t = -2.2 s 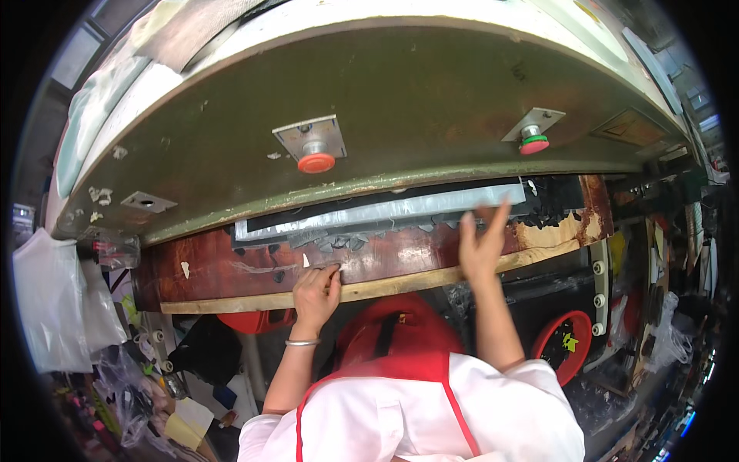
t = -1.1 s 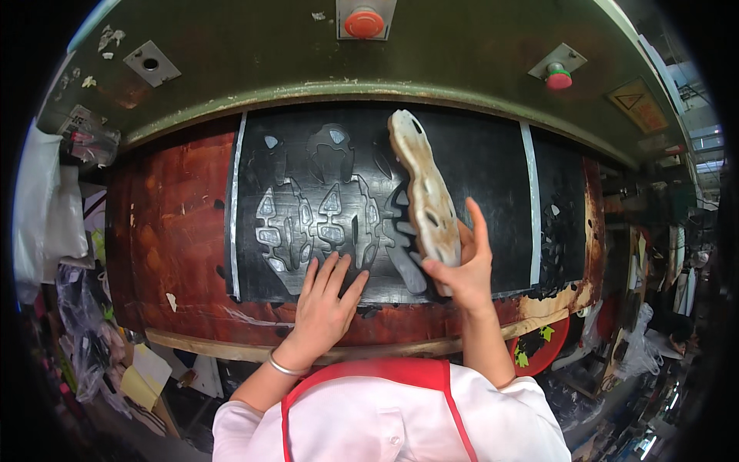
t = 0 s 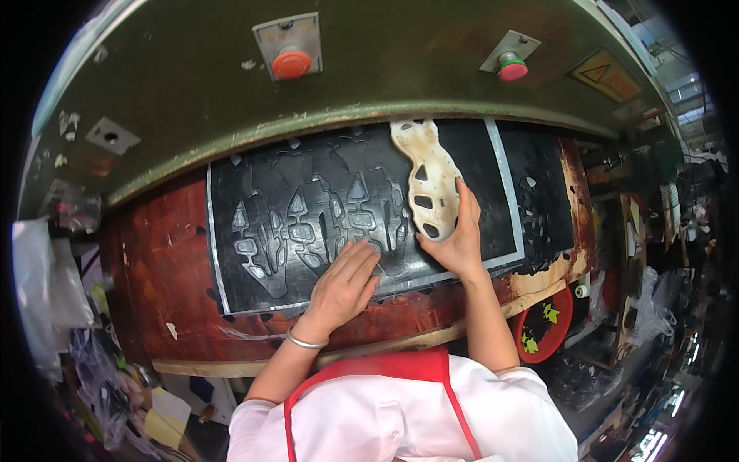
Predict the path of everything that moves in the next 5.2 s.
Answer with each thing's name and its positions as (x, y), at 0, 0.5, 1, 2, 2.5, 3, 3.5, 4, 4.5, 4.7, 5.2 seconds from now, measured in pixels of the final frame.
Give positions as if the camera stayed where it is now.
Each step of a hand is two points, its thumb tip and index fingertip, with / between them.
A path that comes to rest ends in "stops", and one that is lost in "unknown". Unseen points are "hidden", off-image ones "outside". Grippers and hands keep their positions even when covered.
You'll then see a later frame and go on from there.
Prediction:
cream sole-shaped cutting die: (430, 179) (418, 116) (418, 116) (433, 193) (470, 220) (558, 256) (556, 254) (465, 180) (454, 154) (450, 143) (450, 143)
worn red-brown wooden board with cutting mat: (352, 243) (351, 215) (351, 203) (380, 239) (380, 239) (380, 239) (380, 239) (383, 233) (364, 226) (356, 212) (357, 198)
left hand: (374, 279)/(375, 258) (339, 248)/(340, 233) (329, 223)/(328, 216) (406, 286)/(403, 251) (434, 297)/(441, 276) (421, 298)/(425, 282) (489, 271)/(499, 251) (403, 314)/(409, 304) (347, 292)/(352, 280) (341, 250)/(346, 239) (334, 219)/(333, 210)
right hand: (423, 234)/(461, 181) (477, 68)/(538, 69) (418, 188)/(428, 173) (419, 262)/(455, 208) (479, 258)/(483, 212) (572, 286)/(549, 255) (550, 294)/(544, 264) (456, 236)/(492, 197) (458, 158)/(505, 130) (466, 76)/(532, 70) (435, 174)/(454, 156)

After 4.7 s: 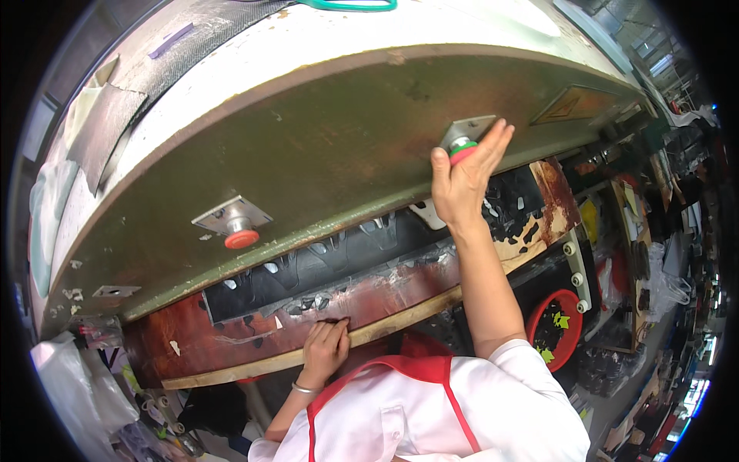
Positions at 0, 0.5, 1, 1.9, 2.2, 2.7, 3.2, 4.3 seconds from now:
cream sole-shaped cutting die: (427, 213) (427, 213) (427, 213) (548, 287) (543, 297) (546, 315) stops
large black material sheet: (323, 263) (323, 263) (323, 263) (323, 263) (323, 263) (323, 263) (323, 263) (348, 302)
worn red-brown wooden board with cutting mat: (352, 283) (349, 270) (371, 283) (383, 294) stops
bunch of black cut-out sole pieces: hidden hidden hidden hidden hidden (459, 344) (377, 340) (278, 289)
left hand: (344, 331)/(345, 321) (331, 307)/(329, 300) (357, 350)/(354, 350) (416, 391)/(419, 371) (471, 364)/(488, 349) (471, 330)/(472, 325) (385, 332)/(382, 304) (200, 272)/(222, 221)
right hand: (429, 153)/(501, 124) (415, 251)/(432, 225) (442, 280)/(450, 262) (533, 316)/(561, 283) (522, 335)/(552, 308) (465, 341)/(459, 351) (454, 364)/(443, 375) (419, 359)/(413, 365)

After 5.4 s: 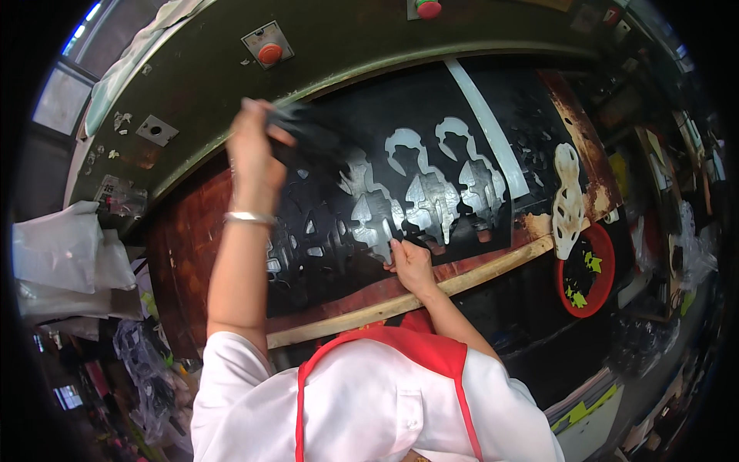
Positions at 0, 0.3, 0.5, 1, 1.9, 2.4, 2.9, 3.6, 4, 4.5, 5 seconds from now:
large black material sheet: (387, 185) (368, 189) (363, 190) (347, 194) (347, 203) (344, 199) (358, 188) (403, 170) (384, 178) (389, 187) (383, 189)
bunch of black cut-out sole pieces: (306, 133) (218, 87) (290, 202) (310, 232) (203, 181) (272, 235) (156, 207) (204, 273) stops
left hand: (248, 100)/(268, 106) (183, 63)/(198, 54) (327, 246)/(331, 237) (272, 221)/(298, 219) (198, 188)/(200, 180) (290, 259)/(300, 257) (93, 222)/(108, 205) (245, 289)/(239, 274) (287, 285)/(266, 279) (256, 291)/(261, 287) (244, 249)/(237, 244)
right hand: (391, 240)/(392, 259) (377, 264)/(384, 264) (366, 286)/(372, 281) (368, 277)/(377, 265) (330, 296)/(336, 292) (311, 273)/(319, 289) (328, 288)/(342, 288) (491, 225)/(492, 218) (528, 208)/(537, 201) (545, 249)/(567, 234) (567, 232)/(583, 205)

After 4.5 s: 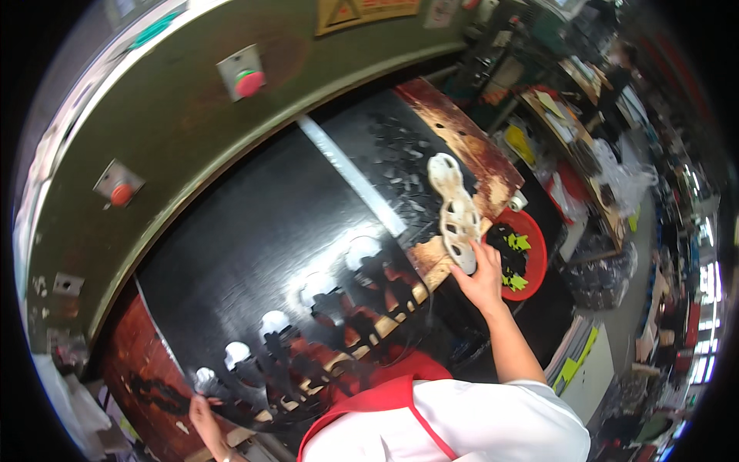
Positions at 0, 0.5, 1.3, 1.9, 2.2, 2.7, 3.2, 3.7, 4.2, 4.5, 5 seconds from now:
cream sole-shaped cutting die: (456, 213) (464, 212) (347, 230) (254, 269) stops
large black material sheet: (277, 266) (274, 269) (256, 283) (276, 207) stops
handful of small black and grey scraps: (406, 167) (406, 167) (406, 167) (406, 167) (421, 181) (433, 206) (432, 193) (516, 255) (506, 251) (506, 251) hidden
left hand: (204, 398)/(207, 393) (178, 363)/(171, 360) (191, 361)/(179, 357) (173, 331)/(156, 321) (373, 171)/(372, 145) (423, 239)/(450, 198) (452, 179)/(450, 175) (549, 204)/(546, 200) (432, 162)/(434, 145) (472, 217)/(474, 195) (531, 214)/(526, 209)
right hand: (451, 269)/(470, 245) (466, 246)/(478, 208) (365, 290)/(365, 235) (370, 131)/(377, 114) (391, 194)/(385, 187) (449, 192)/(451, 172) (459, 185)/(461, 179) (558, 256)/(547, 248) (534, 284)/(522, 280) (534, 231)/(521, 231) (524, 217)/(518, 209)

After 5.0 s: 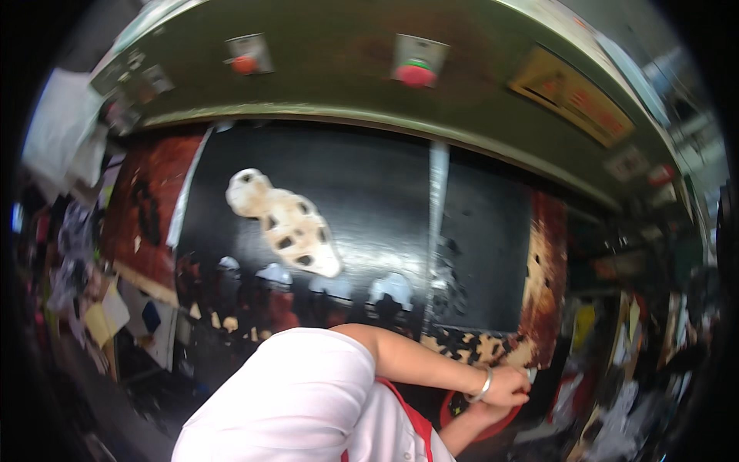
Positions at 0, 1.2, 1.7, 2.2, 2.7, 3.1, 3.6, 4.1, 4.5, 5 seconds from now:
cream sole-shaped cutting die: (284, 223) (255, 195) (232, 168) (240, 139) (240, 139) (240, 139) (236, 166) (245, 186) (267, 184) (299, 184)
large black material sheet: (312, 225) (312, 225) (312, 225) (303, 201) (301, 188) (309, 197) (260, 201) stops
worn red-brown wooden board with cutting mat: (341, 237) (341, 237) (341, 237) (272, 203) (280, 194) (288, 199) (247, 217) stops
left hand: (520, 400)/(522, 392) (219, 200)/(215, 179) (215, 193)/(216, 168) (199, 195)/(197, 193) (213, 179)/(207, 191) (203, 204)/(198, 216) (208, 204)/(208, 188) (201, 221)/(200, 213) (216, 237)/(214, 242) (194, 229)/(193, 220)
right hand: (516, 394)/(518, 384) (258, 253)/(288, 209) (229, 216)/(238, 180) (436, 88)/(497, 105) (461, 184)/(487, 198) (463, 243)/(467, 241) (222, 213)/(234, 164) (218, 224)/(261, 181) (233, 223)/(272, 182) (260, 226)/(277, 179)

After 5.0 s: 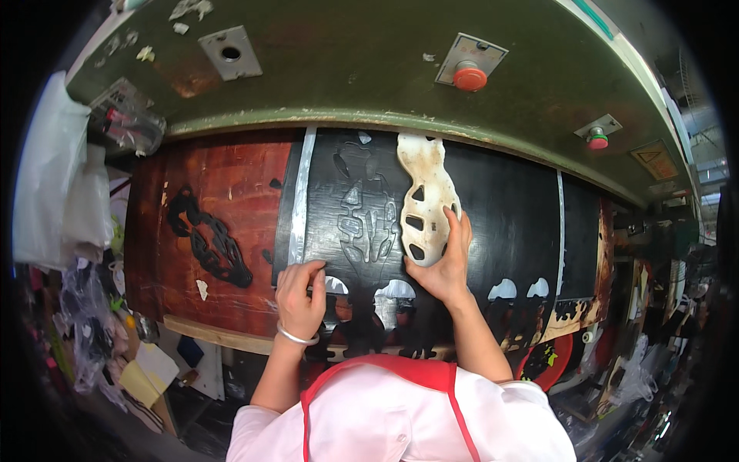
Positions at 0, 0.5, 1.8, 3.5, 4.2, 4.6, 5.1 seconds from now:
cream sole-shaped cutting die: (427, 199) (412, 173) (420, 191) (467, 160) (467, 160) (470, 190) (519, 237)
large black material sheet: (430, 237) (423, 214) (436, 231) (410, 207) (432, 205) (433, 239) (433, 239)
worn red-brown wooden board with cutting mat: (375, 243) (393, 219) (388, 237) (422, 199) (459, 199) (482, 250) (482, 250)
left hand: (320, 274)/(319, 264) (300, 226)/(295, 238) (331, 248)/(329, 227) (297, 211)/(289, 218) (282, 216)/(283, 229) (279, 243)/(265, 227) (315, 280)/(316, 254)
right hand: (410, 255)/(447, 208) (564, 126)/(600, 147) (400, 247)/(438, 192) (555, 129)/(602, 151) (543, 235)/(538, 242) (457, 231)/(496, 184) (506, 289)/(541, 240)

